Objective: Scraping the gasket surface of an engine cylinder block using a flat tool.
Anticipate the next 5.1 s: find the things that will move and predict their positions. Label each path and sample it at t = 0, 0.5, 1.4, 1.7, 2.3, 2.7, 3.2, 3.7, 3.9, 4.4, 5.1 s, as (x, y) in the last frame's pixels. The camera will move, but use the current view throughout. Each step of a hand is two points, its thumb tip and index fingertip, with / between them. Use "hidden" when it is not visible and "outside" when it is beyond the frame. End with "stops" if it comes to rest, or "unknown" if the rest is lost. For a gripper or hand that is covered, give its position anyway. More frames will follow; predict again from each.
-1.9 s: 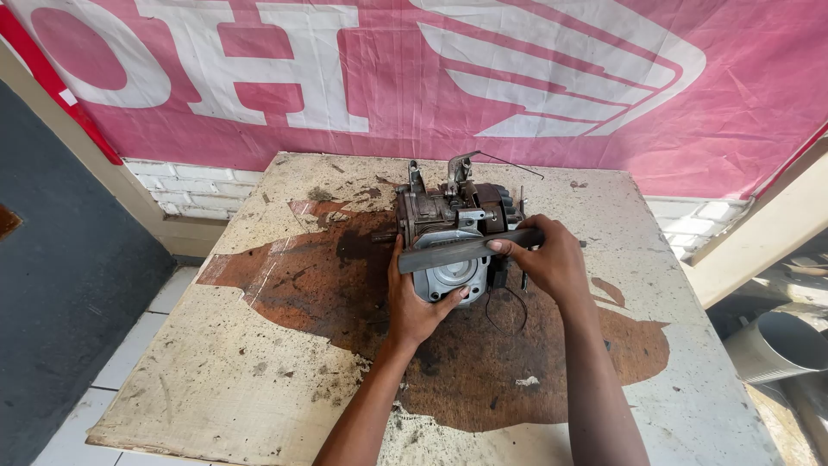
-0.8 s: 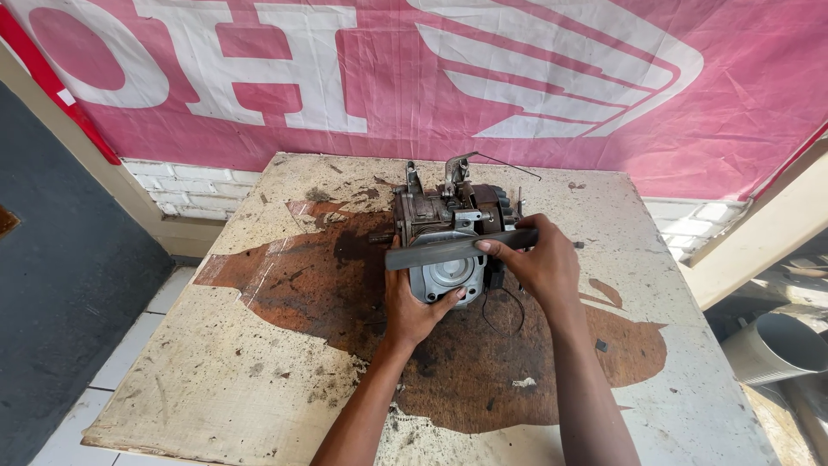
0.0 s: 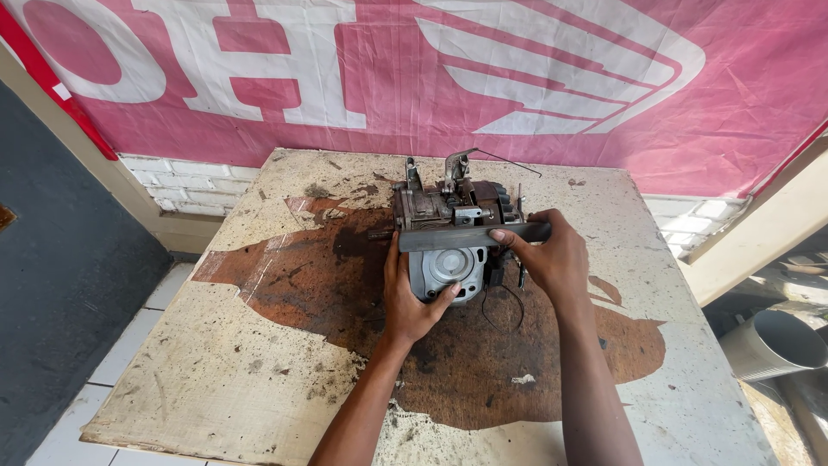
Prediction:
long flat dark metal scraper blade: (474, 237) (452, 243) (448, 244) (463, 242) (454, 245) (455, 249) (476, 252) (475, 254) (462, 261) (467, 246) (460, 243)
left hand: (460, 285)/(415, 236) (438, 282)/(403, 235) (442, 280)/(401, 238) (455, 288)/(408, 237) (450, 288)/(406, 239) (459, 274)/(413, 239) stops
right hand: (492, 233)/(529, 224) (473, 242)/(509, 230) (471, 238)/(509, 225) (485, 235)/(522, 222) (475, 241)/(511, 225) (474, 244)/(509, 223) (493, 245)/(528, 222) (493, 245)/(525, 222) (478, 257)/(512, 229) (489, 242)/(519, 228) (481, 239)/(505, 226)

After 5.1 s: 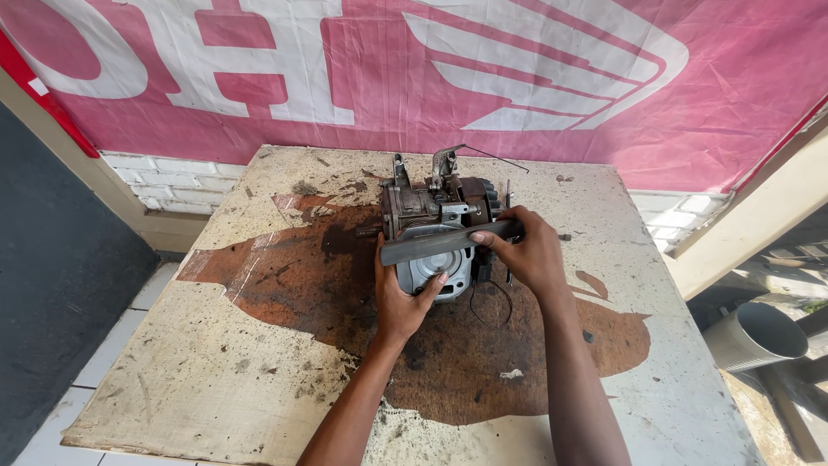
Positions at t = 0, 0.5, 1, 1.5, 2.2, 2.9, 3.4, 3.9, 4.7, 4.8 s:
long flat dark metal scraper blade: (452, 241) (447, 244) (458, 239) (470, 239) (451, 239) stops
left hand: (446, 271)/(399, 231) (439, 269)/(397, 234) (427, 266)/(395, 234) (408, 265)/(398, 234) (458, 328)/(437, 295) (457, 313)/(430, 294) (443, 304)/(435, 292) (453, 319)/(455, 295) (481, 328)/(451, 286) (481, 327)/(450, 292)
right hand: (472, 237)/(496, 224) (467, 239)/(496, 223) (477, 236)/(505, 225) (490, 237)/(518, 224) (472, 238)/(505, 224) (472, 234)/(499, 222) (472, 236)/(499, 224) (473, 235)/(500, 223) (474, 238)/(504, 227) (474, 231)/(500, 220)

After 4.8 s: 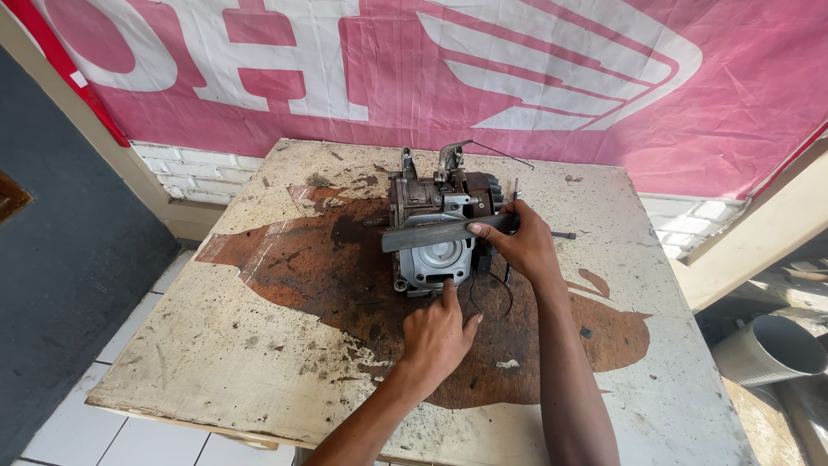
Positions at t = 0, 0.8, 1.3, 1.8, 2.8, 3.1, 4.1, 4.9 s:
left hand: (476, 319)/(447, 285) (427, 311)/(425, 284) (449, 348)/(444, 332) (459, 317)/(431, 280) (434, 306)/(430, 289) (440, 312)/(434, 285) (466, 336)/(449, 313) (446, 317)/(449, 304)

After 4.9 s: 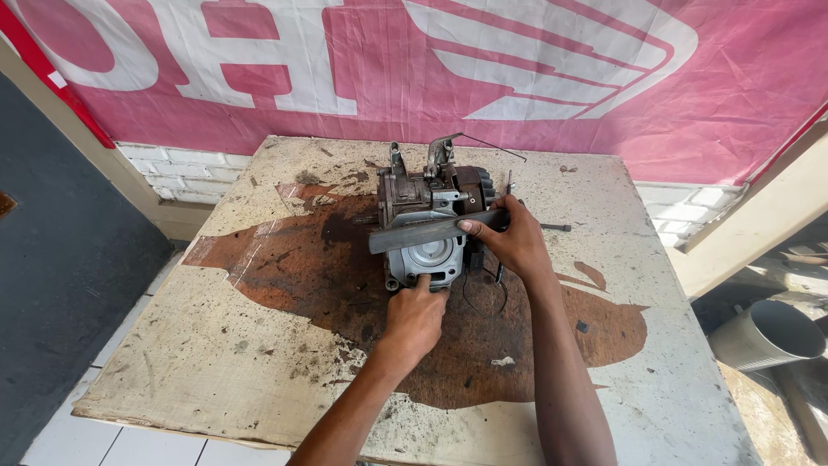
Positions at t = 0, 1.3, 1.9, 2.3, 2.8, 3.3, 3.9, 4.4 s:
left hand: (437, 311)/(441, 299) (463, 325)/(448, 302) (471, 333)/(469, 332) (466, 328)/(451, 306) (452, 316)/(439, 305) (437, 318)/(431, 302) (456, 329)/(446, 312) (452, 317)/(438, 302)

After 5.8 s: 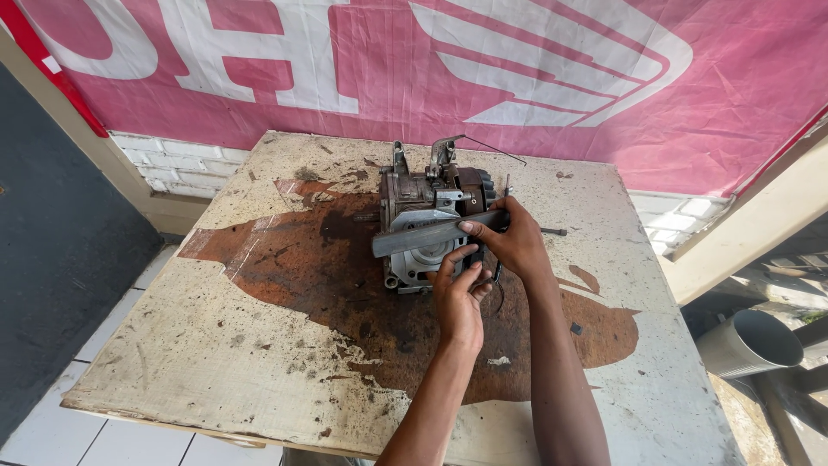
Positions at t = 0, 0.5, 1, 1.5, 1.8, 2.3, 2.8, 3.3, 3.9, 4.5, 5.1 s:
long flat dark metal scraper blade: (440, 233) (441, 234) (448, 238) (461, 244) (442, 239) (451, 237) (432, 234) (451, 246) (475, 232) (460, 227) (443, 229)
left hand: (477, 266)/(474, 248) (507, 331)/(504, 314) (382, 273)/(372, 286) (439, 287)/(399, 213) (439, 266)/(397, 200) (430, 255)/(403, 209) (441, 282)/(403, 211) (441, 275)/(403, 210) (437, 273)/(400, 213) stops
right hand: (462, 226)/(487, 214) (463, 229)/(491, 217) (468, 227)/(496, 212) (477, 236)/(508, 214) (460, 231)/(489, 212) (470, 229)/(499, 210) (451, 227)/(483, 208) (465, 236)/(494, 213) (493, 228)/(523, 213) (477, 225)/(509, 207) (462, 227)/(492, 209)

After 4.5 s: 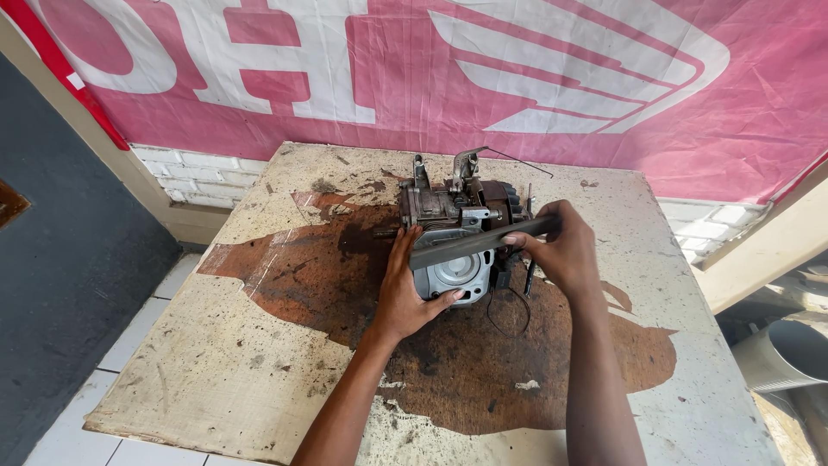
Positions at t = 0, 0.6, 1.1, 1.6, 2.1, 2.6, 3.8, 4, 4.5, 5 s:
long flat dark metal scraper blade: (484, 241) (467, 244) (474, 244) (482, 244) (480, 245) (464, 246) (496, 238) (459, 255) (466, 255) (483, 243)
right hand: (503, 240)/(535, 219) (487, 241)/(518, 221) (493, 240)/(520, 221) (496, 241)/(529, 216) (495, 242)/(531, 215) (482, 242)/(517, 218) (510, 237)/(547, 213) (475, 247)/(510, 219) (483, 247)/(521, 218) (500, 241)/(538, 222)

